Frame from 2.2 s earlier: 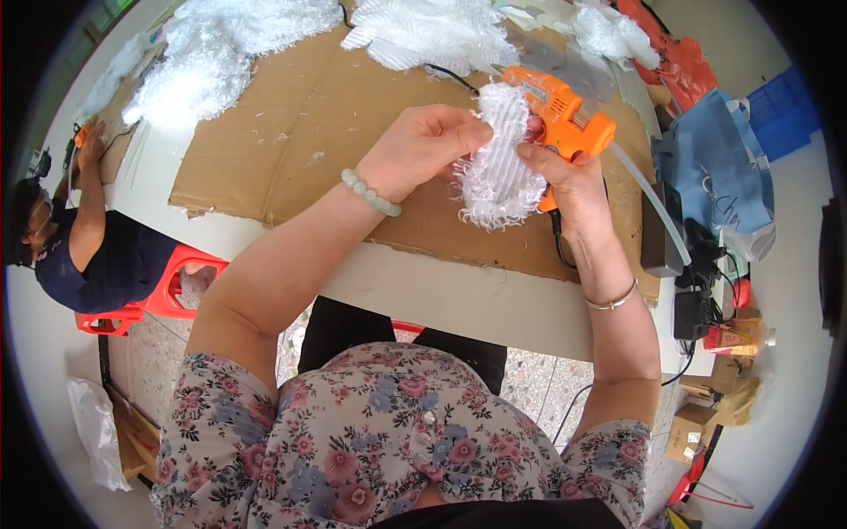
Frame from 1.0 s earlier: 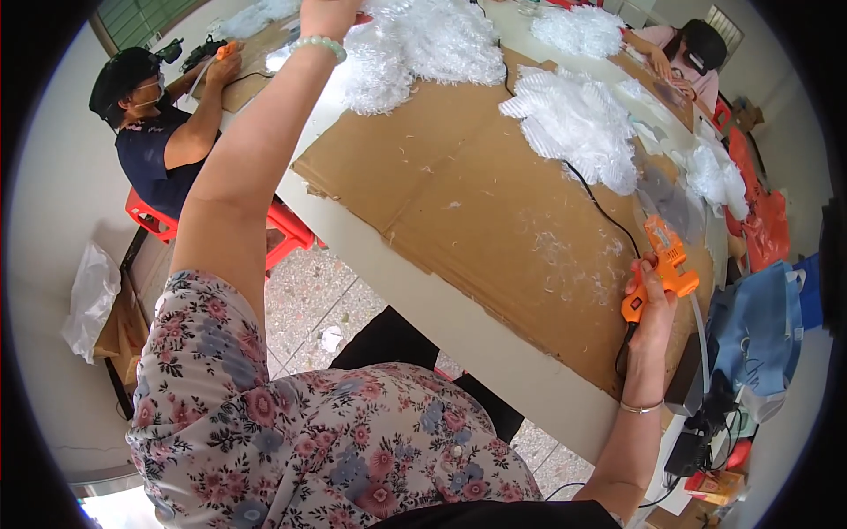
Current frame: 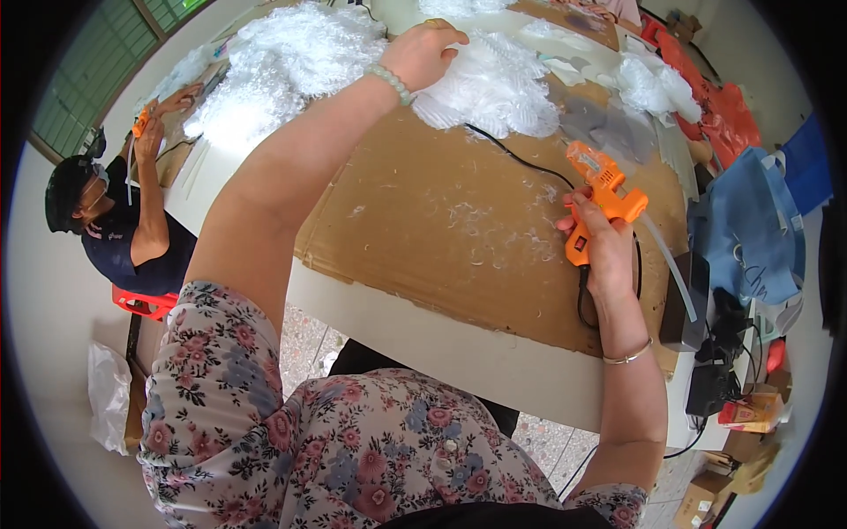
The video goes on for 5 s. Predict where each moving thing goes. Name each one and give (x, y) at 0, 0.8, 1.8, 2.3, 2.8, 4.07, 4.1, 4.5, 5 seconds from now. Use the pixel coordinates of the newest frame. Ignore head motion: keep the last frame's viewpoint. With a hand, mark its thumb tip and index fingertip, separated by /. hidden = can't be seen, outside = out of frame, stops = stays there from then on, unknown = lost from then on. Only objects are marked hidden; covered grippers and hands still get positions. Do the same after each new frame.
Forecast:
orange hot glue gun: (603, 193) hidden (600, 184) (596, 179) (623, 186) (613, 181) (614, 183) (610, 177) (581, 186)
two-lobed white ribbed fabric piece: hidden (496, 72) (472, 27) (449, 62) (437, 84) (513, 202) (514, 203) (483, 211) (486, 204)
left hand: (447, 49)/(462, 39) (504, 15)/(507, 14) outside (446, 25)/(459, 22) (439, 87)/(454, 71) (510, 208)/(508, 199) (509, 210)/(506, 202) (491, 169)/(493, 160) (455, 175)/(450, 165)

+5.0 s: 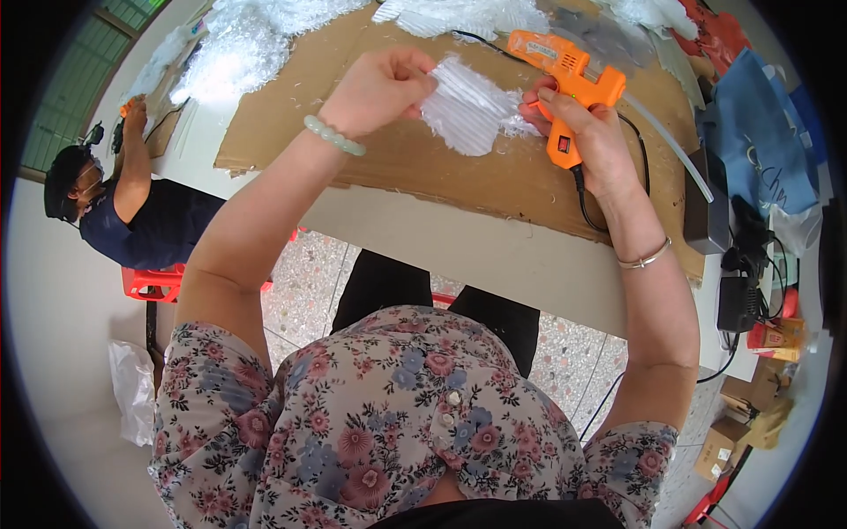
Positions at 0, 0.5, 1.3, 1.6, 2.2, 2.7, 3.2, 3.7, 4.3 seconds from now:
orange hot glue gun: (572, 75) (562, 75) (694, 70) (662, 105) (688, 123) (677, 121) (666, 120) (693, 127) (659, 121)
two-lobed white ribbed fabric piece: (472, 106) (479, 104) (462, 121) (448, 120) (448, 120) (453, 120) (452, 129) stops
left hand: (434, 86)/(429, 79) (463, 144)/(472, 131) (435, 108)/(427, 98) (414, 63)/(417, 41) (420, 75)/(424, 71) (416, 107)/(433, 79) (479, 91)/(480, 91) (503, 97)/(491, 85) (553, 40)/(548, 14)
right hand: (546, 90)/(538, 84) (543, 94)/(535, 86) (673, 69)/(660, 54) (644, 115)/(635, 101) (664, 128)/(659, 115) unknown

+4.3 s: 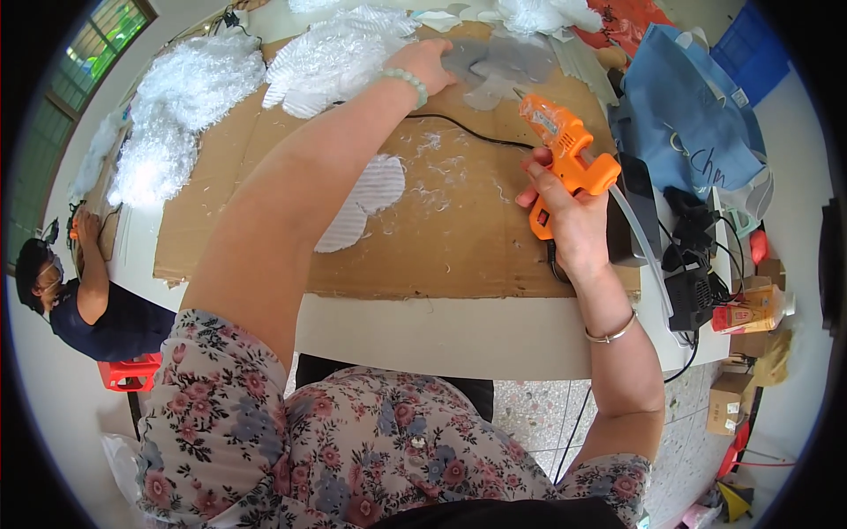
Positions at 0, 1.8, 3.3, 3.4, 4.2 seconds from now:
orange hot glue gun: (566, 149) (570, 159) (565, 153) (562, 154) (443, 124)
left hand: (456, 75)/(449, 46) (313, 12)/(315, 4) (312, 160)/(315, 151) (313, 161)/(315, 150) (306, 176)/(308, 164)
right hand: (538, 167)/(542, 153) (536, 172)/(537, 160) (534, 169)/(534, 154) (529, 169)/(528, 152) (416, 156)/(415, 143)

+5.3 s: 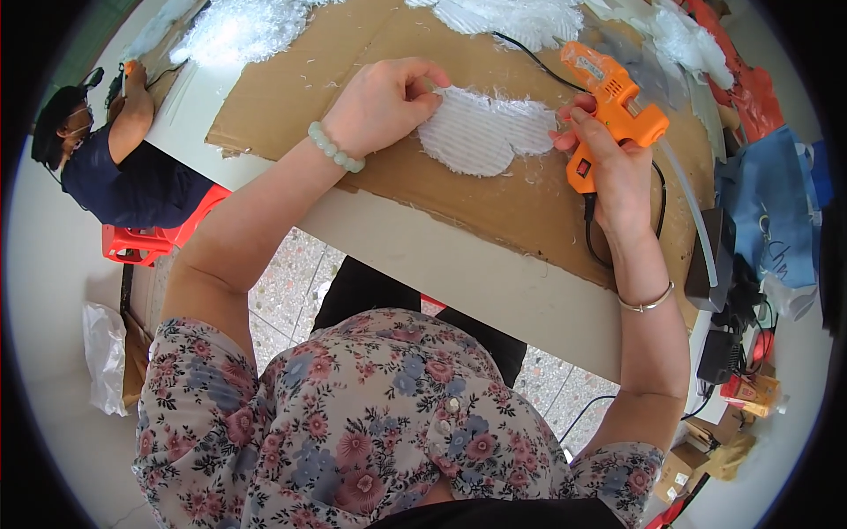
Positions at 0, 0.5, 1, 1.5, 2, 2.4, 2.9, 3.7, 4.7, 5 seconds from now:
orange hot glue gun: (613, 101) (592, 90) (581, 90) (589, 99) (630, 144) (618, 128) (609, 124) (581, 113) (545, 91) (540, 90)
two-lobed white ribbed fabric piece: (478, 144) (478, 144) (478, 144) (478, 144) (478, 144) (478, 144) (496, 143) stops
oblong white ribbed fabric piece: (490, 119) (482, 116) (479, 118) (484, 120) (484, 120) (484, 120) (485, 117) (482, 112) (471, 109) (470, 106)
left hand: (431, 101)/(437, 89) (426, 97)/(435, 86) (428, 100)/(432, 92) (479, 199)/(493, 164) (478, 201)/(482, 168) (481, 196)/(487, 165) (474, 203)/(500, 165) (487, 194)/(491, 163) (483, 203)/(499, 168) (487, 195)/(485, 168)
right hand: (580, 114)/(575, 102) (560, 108)/(555, 96) (550, 111)/(544, 101) (562, 119)/(558, 104) (619, 174)/(619, 155) (605, 157)/(613, 149) (598, 150)/(609, 143) (578, 142)/(582, 131) (548, 125)/(548, 112) (547, 124)/(547, 111)

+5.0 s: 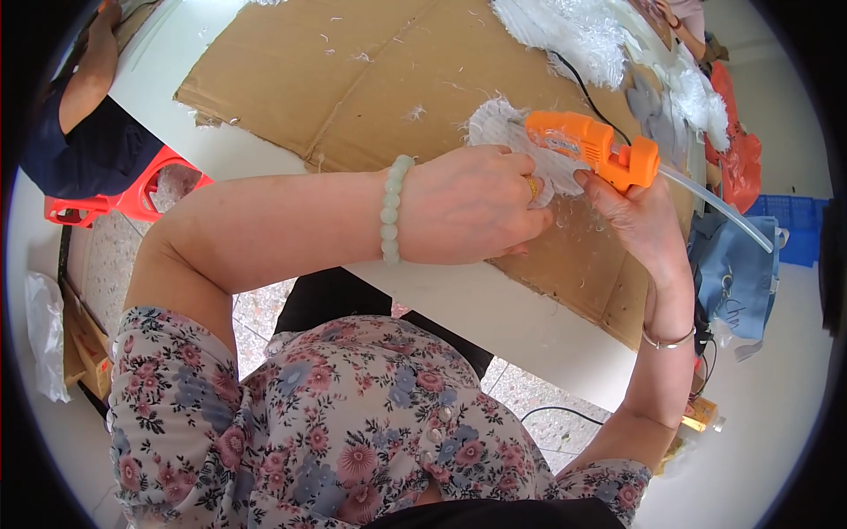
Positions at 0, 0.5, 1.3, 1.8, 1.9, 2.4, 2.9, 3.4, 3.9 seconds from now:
orange hot glue gun: (592, 144) (584, 137) (610, 156) (591, 140) (589, 140) (608, 151) (598, 148) (642, 162) (627, 173)
right hand: (587, 182)/(589, 166) (578, 171)/(582, 155) (595, 190)/(598, 174) (578, 173)/(582, 156) (577, 178)/(580, 161) (591, 187)/(598, 173) (584, 187)/(591, 165) (630, 186)/(633, 171) (616, 206)/(619, 184)

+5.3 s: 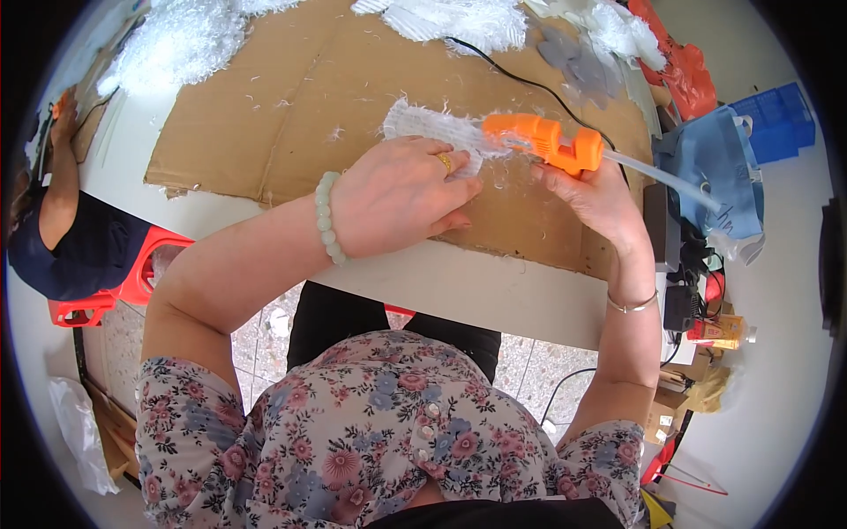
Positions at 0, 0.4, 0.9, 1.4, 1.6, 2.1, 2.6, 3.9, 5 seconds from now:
orange hot glue gun: (545, 139) (528, 135) (511, 126) (596, 126) (585, 144) (561, 143) (567, 139) (570, 146) (558, 156)
right hand: (549, 161)/(553, 145) (524, 167)/(528, 150) (510, 165)/(514, 148) (576, 155)/(577, 136) (573, 169)/(577, 152) (554, 170)/(561, 153) (556, 165)/(561, 147) (567, 173)/(568, 155) (549, 184)/(554, 170)

